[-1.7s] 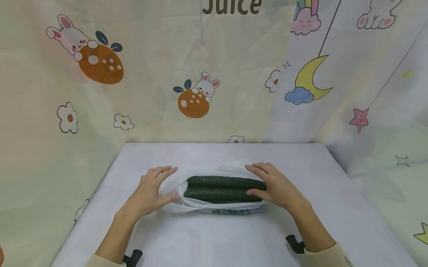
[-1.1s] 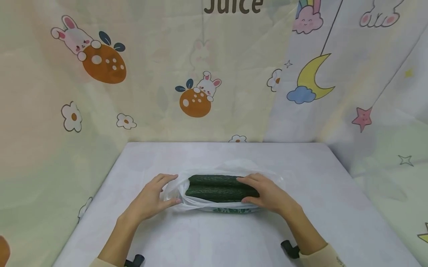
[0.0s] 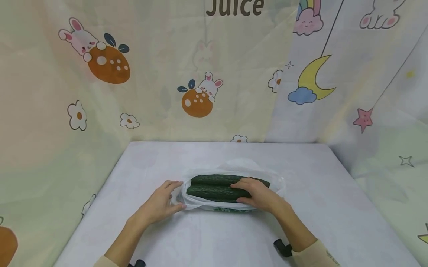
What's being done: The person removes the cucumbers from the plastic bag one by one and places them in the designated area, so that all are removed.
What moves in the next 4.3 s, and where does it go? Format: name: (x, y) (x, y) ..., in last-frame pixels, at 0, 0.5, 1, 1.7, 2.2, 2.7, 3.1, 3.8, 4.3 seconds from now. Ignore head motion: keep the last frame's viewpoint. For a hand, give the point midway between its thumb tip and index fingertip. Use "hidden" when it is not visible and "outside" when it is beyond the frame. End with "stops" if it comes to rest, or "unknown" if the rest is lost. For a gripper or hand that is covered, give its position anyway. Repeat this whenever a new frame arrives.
green cucumber: (225, 193) (226, 193) (226, 181) (238, 158) (268, 143) (288, 145) (301, 152) (314, 161) (324, 168)
right hand: (235, 196) (236, 195) (238, 187) (252, 165) (281, 154) (300, 157) (312, 162) (324, 170) (334, 174)

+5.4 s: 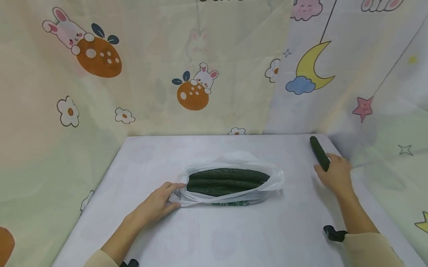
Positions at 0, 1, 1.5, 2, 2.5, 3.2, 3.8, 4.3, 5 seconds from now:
right hand: (326, 161) (274, 159) (255, 166) (244, 172) (240, 174) (236, 174) stops

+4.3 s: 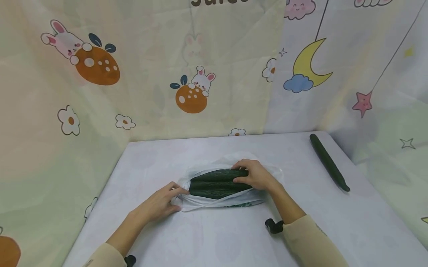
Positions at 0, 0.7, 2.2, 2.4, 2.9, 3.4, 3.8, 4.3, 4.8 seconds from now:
green cucumber: (229, 175) (228, 176) (224, 164) (225, 158) (242, 140) (255, 138) (271, 137) (295, 146) (310, 152)
right hand: (234, 176) (234, 177) (237, 169) (239, 164) (254, 149) (265, 146) (279, 143) (301, 149) (317, 152)

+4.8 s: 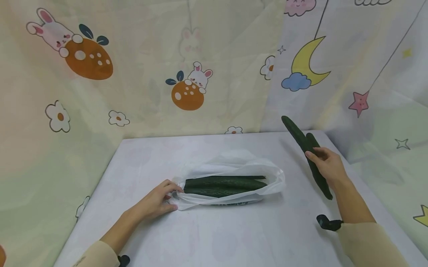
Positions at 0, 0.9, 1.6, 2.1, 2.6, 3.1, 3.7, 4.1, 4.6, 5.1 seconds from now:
green cucumber: (308, 152) (316, 158) (310, 163) stops
right hand: (314, 151) (322, 158) (321, 157) (312, 154) (303, 148) (285, 148) (262, 159) (255, 161) (242, 164) (228, 173)

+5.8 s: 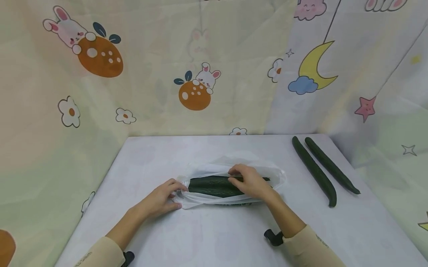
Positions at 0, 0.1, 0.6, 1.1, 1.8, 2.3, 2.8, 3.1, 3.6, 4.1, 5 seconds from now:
green cucumber: (228, 182) (228, 182) (229, 182) (229, 182) (230, 182) (230, 182) (229, 182) (229, 181) (226, 174) (226, 159) (269, 137)
right hand: (230, 178) (230, 179) (234, 181) (233, 183) (232, 185) (232, 185) (235, 183) (236, 183) (237, 177) (237, 162) (277, 139)

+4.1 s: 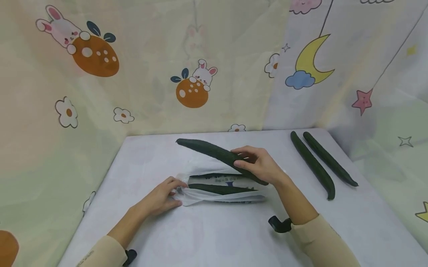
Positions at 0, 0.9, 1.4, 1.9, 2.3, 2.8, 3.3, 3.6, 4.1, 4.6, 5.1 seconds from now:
green cucumber: (225, 156) (266, 133) (283, 142) (293, 149) (300, 157) (302, 162) (300, 164) stops
right hand: (235, 159) (275, 135) (291, 141) (299, 147) (306, 152) (308, 157) (305, 158) (304, 158) (299, 148) (283, 151) (267, 152)

